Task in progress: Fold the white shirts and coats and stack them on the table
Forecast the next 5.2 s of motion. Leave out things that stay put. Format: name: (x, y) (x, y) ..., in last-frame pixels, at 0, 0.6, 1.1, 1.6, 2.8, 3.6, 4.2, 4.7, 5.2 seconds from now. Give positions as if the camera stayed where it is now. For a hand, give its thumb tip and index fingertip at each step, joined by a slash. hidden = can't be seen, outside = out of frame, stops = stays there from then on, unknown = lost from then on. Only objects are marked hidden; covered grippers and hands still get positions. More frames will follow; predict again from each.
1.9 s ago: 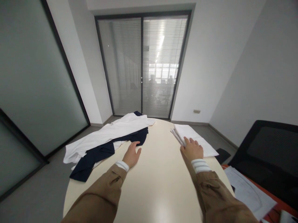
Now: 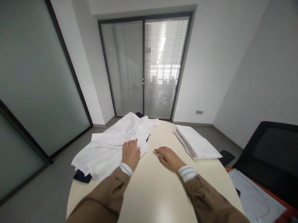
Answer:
white long-sleeved shirt: (115, 146) (119, 147) (125, 152) (130, 154) (147, 161) (151, 162) stops
left hand: (138, 148)/(139, 140) (152, 156)/(154, 149) (158, 164)/(157, 159) (162, 182)/(164, 163) (165, 195)/(169, 180) (161, 184)/(159, 162) (162, 199)/(161, 170) (156, 171)/(154, 161) (154, 175)/(152, 160)
right hand: (160, 157)/(154, 151) (160, 153)/(157, 152) (171, 143)/(169, 140) (162, 148)/(163, 139) (168, 152)/(166, 148) (181, 168)/(185, 167) (182, 163)/(180, 155) (158, 155)/(160, 147) (181, 142)/(180, 142)

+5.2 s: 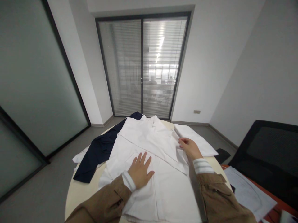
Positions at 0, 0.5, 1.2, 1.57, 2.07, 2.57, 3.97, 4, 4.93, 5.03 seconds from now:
white long-sleeved shirt: (151, 161) (151, 162) (150, 164) (152, 164) (149, 162) (149, 160) (148, 154) stops
left hand: (153, 173)/(151, 158) (127, 180)/(132, 164) (127, 156)/(126, 149) (137, 148)/(134, 141) (137, 150)/(137, 145) (127, 150)/(132, 145) (137, 146)/(134, 146) (137, 146)/(134, 146) (138, 149)/(134, 141) (136, 147)/(132, 141)
right hand: (179, 141)/(178, 141) (155, 165)/(153, 148) outside/(117, 205) outside (172, 141)/(165, 137) (174, 137)/(172, 137) (169, 124)/(170, 120) (169, 123)/(171, 120) (158, 133)/(159, 132) (156, 133)/(158, 131)

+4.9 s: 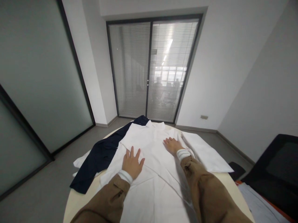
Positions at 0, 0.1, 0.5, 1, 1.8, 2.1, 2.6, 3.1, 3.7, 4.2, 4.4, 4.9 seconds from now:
white long-sleeved shirt: (154, 167) (153, 167) (152, 171) (153, 171) (158, 174) (160, 175) (160, 178) stops
left hand: (142, 159)/(139, 149) (140, 157)/(136, 148) (134, 156)/(130, 148) (123, 147)/(119, 142) (139, 148)/(141, 142) (146, 155)/(147, 148) (129, 186)/(126, 183) (142, 177)/(136, 184) (142, 203)/(145, 191) (141, 217)/(147, 215) (152, 222)/(154, 220) (143, 168)/(144, 169)
right hand: (164, 142)/(165, 139) (162, 142)/(164, 139) (148, 158)/(151, 149) (150, 161)/(152, 150) (147, 168)/(144, 160) (150, 165)/(148, 151) (151, 164)/(143, 154) (151, 163)/(145, 157) (153, 159)/(149, 156) (151, 160)/(147, 157) (151, 162)/(146, 159) (151, 159)/(147, 158)

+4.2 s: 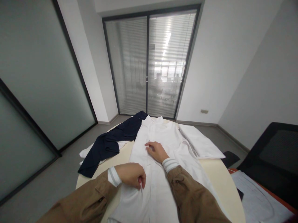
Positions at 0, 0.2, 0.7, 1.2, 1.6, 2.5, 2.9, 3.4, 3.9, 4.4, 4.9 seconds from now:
left hand: (138, 191)/(143, 189) (146, 192)/(148, 192) (141, 154)/(141, 155) (135, 151)/(136, 145) (137, 147)/(139, 145) (138, 151)/(137, 149) (145, 169)/(150, 167) (142, 176)/(146, 176) (149, 175)/(151, 176) (154, 184)/(153, 184) (152, 191)/(153, 161)
right hand: (147, 148)/(145, 146) (147, 149)/(144, 147) (148, 148)/(145, 147) (148, 148)/(146, 146) (135, 159)/(136, 157) (145, 148)/(149, 152) (149, 143)/(149, 144) (149, 143)/(149, 144) (152, 144)/(152, 144) (153, 141)/(152, 140) (151, 146)/(150, 142)

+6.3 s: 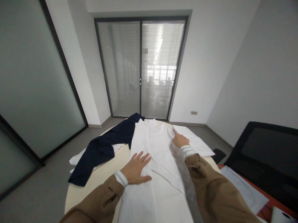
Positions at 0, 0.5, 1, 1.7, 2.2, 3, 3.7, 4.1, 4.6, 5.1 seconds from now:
white long-sleeved shirt: (156, 164) (153, 164) (151, 164) (151, 164) (151, 164) (150, 164) (150, 165) (149, 165) (150, 165) (150, 161)
left hand: (151, 181)/(152, 158) (151, 182)/(152, 159) (151, 182)/(153, 159) (151, 182)/(155, 159) (152, 180)/(157, 166) (163, 216)/(167, 210) (162, 200)/(165, 196) (156, 179)/(156, 180) (151, 168)/(152, 167) (152, 166)/(158, 156)
right hand: (174, 139)/(175, 137) (158, 141)/(158, 134) (155, 150)/(148, 147) (152, 146)/(152, 145) (155, 151)/(150, 146) (152, 150)/(149, 147) (151, 152)/(149, 148) (150, 150)/(150, 144) (154, 154)/(153, 153) (162, 136)/(161, 138)

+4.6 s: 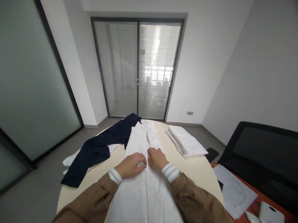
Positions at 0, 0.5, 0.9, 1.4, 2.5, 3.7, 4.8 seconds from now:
white long-sleeved shirt: (145, 165) (145, 161) (145, 157) (145, 154) (144, 156) (141, 152) (146, 161)
left hand: (145, 167)/(147, 166) (147, 166)/(153, 156) (147, 165)/(153, 154) (148, 165)/(152, 153) (143, 152)/(145, 154) (142, 154)/(137, 144) (142, 151)/(135, 142)
right hand: (150, 154)/(148, 153) (158, 136)/(157, 137) (156, 132)/(157, 132) (157, 127)/(157, 128) (147, 137)/(146, 137) (139, 125)/(139, 126) (154, 139)/(157, 132)

